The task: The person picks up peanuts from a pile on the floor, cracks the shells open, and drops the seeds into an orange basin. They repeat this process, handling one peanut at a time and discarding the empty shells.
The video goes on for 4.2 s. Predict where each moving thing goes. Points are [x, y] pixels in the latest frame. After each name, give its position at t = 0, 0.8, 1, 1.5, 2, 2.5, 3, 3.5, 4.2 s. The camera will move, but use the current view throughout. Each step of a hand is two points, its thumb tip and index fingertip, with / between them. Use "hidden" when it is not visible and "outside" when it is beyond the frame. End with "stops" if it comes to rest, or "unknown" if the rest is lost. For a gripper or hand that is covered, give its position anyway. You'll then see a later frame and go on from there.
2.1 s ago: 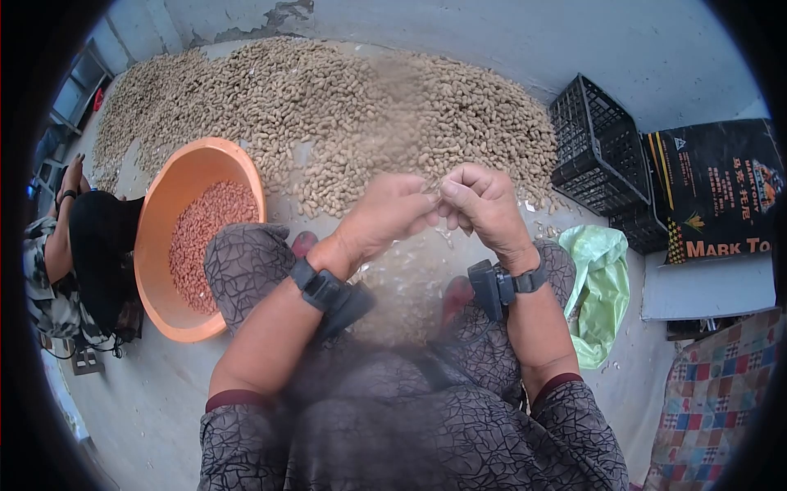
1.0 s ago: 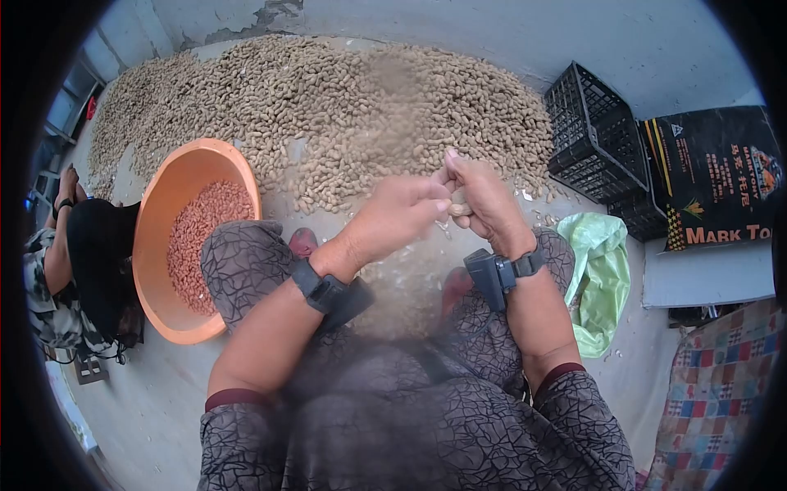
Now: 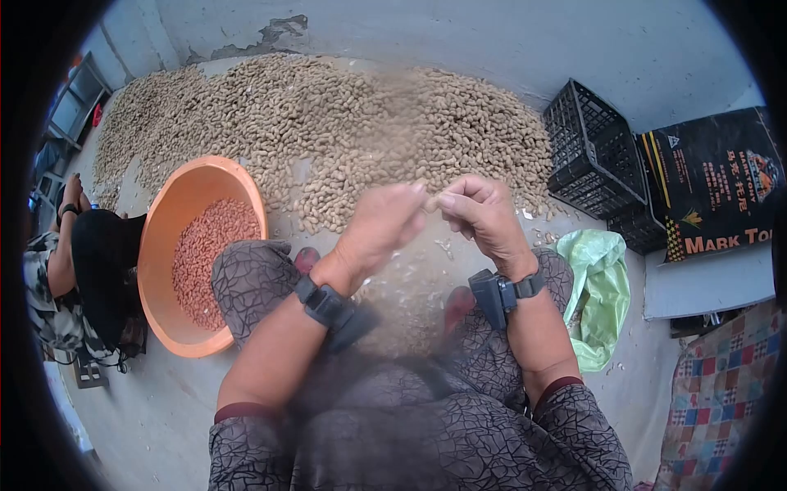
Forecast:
peanut pod: [433, 201] [451, 200] [455, 200] [454, 203] [454, 193] [442, 182] [442, 184] [435, 188] [430, 193]
left hand: [421, 188]/[429, 203] [448, 204]/[466, 196] [449, 207]/[468, 200] [450, 212]/[468, 218] [449, 199]/[469, 189] [437, 176]/[455, 187] [440, 184]/[457, 181] [424, 176]/[432, 189] [425, 176]/[433, 196]
right hand: [445, 196]/[441, 203] [449, 200]/[425, 194] [453, 201]/[424, 196] [461, 198]/[434, 192] [453, 197]/[429, 192] [445, 182]/[438, 191] [451, 181]/[444, 195] [443, 189]/[438, 196] [436, 198]/[441, 200]

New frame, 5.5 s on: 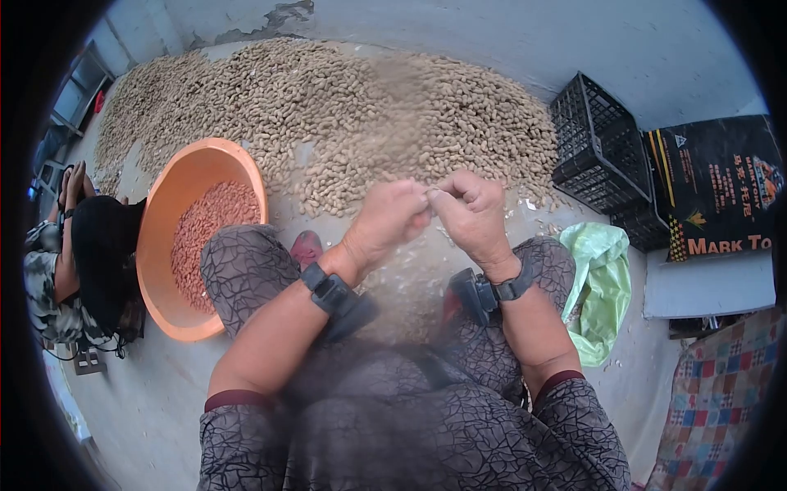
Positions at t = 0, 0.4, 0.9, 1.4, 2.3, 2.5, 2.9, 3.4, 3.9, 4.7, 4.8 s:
peanut pod: hidden hidden hidden hidden [417, 192] [427, 195] [435, 203] [441, 195] [433, 201] [393, 178] [376, 186]
left hand: [425, 198]/[431, 202] [369, 201]/[376, 205] [245, 191]/[231, 185] [435, 230]/[436, 225] [414, 193]/[428, 182] [426, 204]/[443, 185] [441, 236]/[457, 208] [443, 219]/[455, 189] [426, 210]/[438, 203] [276, 92]/[294, 93] [266, 103]/[283, 104]
right hand: [436, 195]/[440, 202] [446, 188]/[444, 190] [424, 224]/[429, 215] [431, 174]/[398, 208] [428, 187]/[418, 183] [423, 203]/[409, 191] [425, 205]/[416, 194] [426, 212]/[422, 196] [412, 215]/[414, 197] [390, 176]/[394, 181] [372, 184]/[378, 188]

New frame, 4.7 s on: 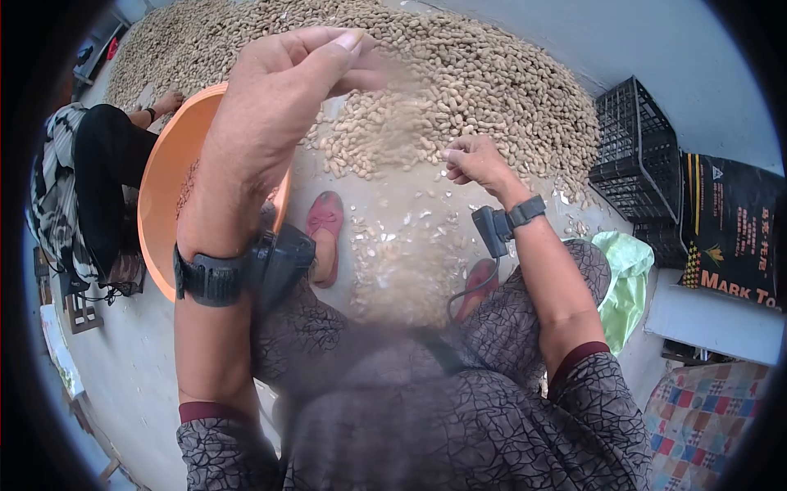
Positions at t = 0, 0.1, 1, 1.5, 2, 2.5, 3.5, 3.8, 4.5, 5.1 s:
peanut pod: [445, 153] [422, 158] hidden hidden hidden hidden hidden hidden hidden hidden
handful of peanut pods: hidden hidden hidden hidden [395, 157] [445, 128] [539, 174] [548, 166] [558, 184] [557, 163]
peanut pod: hidden hidden hidden hidden hidden hidden hidden hidden [568, 140] [559, 124]
left hand: [349, 32]/[367, 38] [326, 45]/[344, 50] [233, 64]/[276, 70] [262, 25]/[298, 37] [279, 22]/[304, 33] [448, 108]/[435, 96] [535, 159]/[532, 152] [552, 147]/[549, 144] [561, 143]/[560, 136] [567, 127]/[564, 115]
right hand: [443, 152]/[445, 157] [418, 155]/[423, 160] [367, 170]/[359, 156] [373, 170]/[369, 160] [396, 143]/[391, 143] [446, 105]/[431, 104] [549, 137]/[537, 144] [565, 128]/[550, 133] [576, 149]/[557, 147] [571, 118]/[551, 120]

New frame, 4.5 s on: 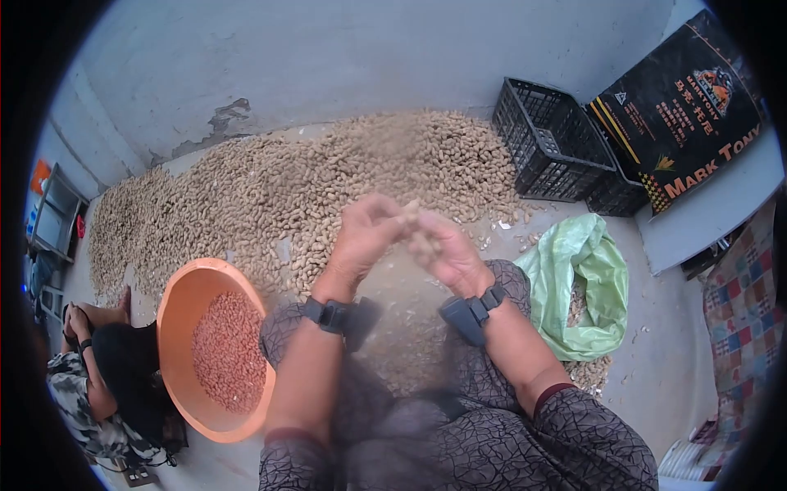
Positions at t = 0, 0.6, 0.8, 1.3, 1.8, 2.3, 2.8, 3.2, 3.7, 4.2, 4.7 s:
handful of peanut pods: [424, 244] [410, 232] [415, 238] [426, 249] [421, 256] [417, 263] [422, 265] [426, 268] [427, 262] hidden hidden
peanut pod: [411, 210] [390, 208] [395, 207] [409, 223] [402, 240] [402, 243] [407, 243] [411, 242] [416, 242] [414, 237] [409, 235]
left hand: [403, 217]/[402, 212] [388, 211]/[387, 201] [395, 208]/[394, 199] [420, 230]/[426, 215] [416, 256]/[425, 236] [411, 250]/[423, 233] [422, 253]/[430, 235] [420, 254]/[430, 242] [422, 242]/[431, 235] [419, 251]/[430, 227] [415, 240]/[427, 235]
right hand: [422, 210]/[409, 219] [402, 194]/[390, 206] [411, 203]/[397, 211] [417, 223]/[390, 218] [399, 238]/[378, 235] [407, 228]/[382, 238] [402, 240]/[385, 240] [404, 239]/[397, 247] [409, 228]/[394, 238] [405, 244]/[392, 242] [401, 242]/[389, 244]

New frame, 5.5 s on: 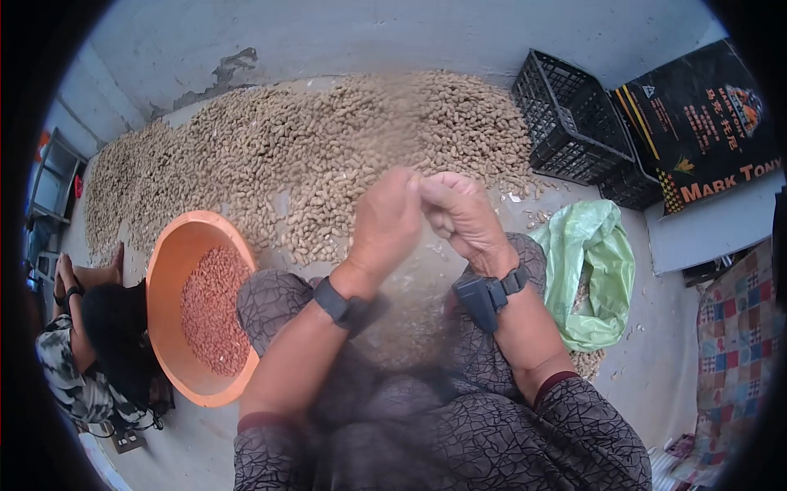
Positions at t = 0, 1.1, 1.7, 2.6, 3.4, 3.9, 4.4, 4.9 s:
handful of peanut pods: [440, 222] hidden hidden [435, 242] [448, 233] hidden hidden hidden
peanut pod: [418, 179] [413, 177] [413, 196] hidden hidden hidden hidden hidden
peanut pod: hidden hidden hidden hidden [412, 208] [410, 218] [398, 223] [404, 234]
left hand: [416, 181]/[417, 188] [394, 174]/[409, 180] [402, 186]/[417, 201] [424, 226]/[419, 224] [412, 206]/[419, 217] [404, 218]/[407, 220] [391, 227]/[399, 225] [399, 238]/[405, 244]
right hand: [428, 180]/[423, 193] [437, 191]/[424, 185] [417, 206]/[416, 198] [421, 191]/[419, 221] [429, 204]/[421, 204] [420, 219]/[416, 221] [404, 223]/[400, 222] [409, 231]/[407, 232]

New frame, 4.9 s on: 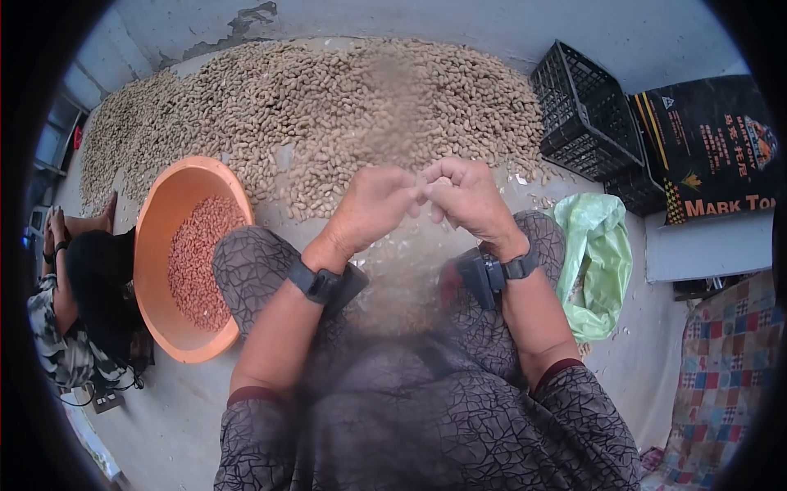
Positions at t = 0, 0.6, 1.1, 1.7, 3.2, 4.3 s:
peanut pod: [421, 188] [417, 186] [414, 191] [412, 191] [404, 205] [403, 210]
left hand: [415, 191]/[419, 199] [414, 187]/[416, 193] [405, 183]/[408, 194] [410, 193]/[407, 194] [409, 205]/[419, 178] [405, 209]/[419, 203]
right hand: [427, 185]/[424, 186] [424, 183]/[423, 186] [420, 185]/[419, 184] [424, 191]/[420, 193] [417, 198]/[403, 187] [415, 206]/[412, 205]

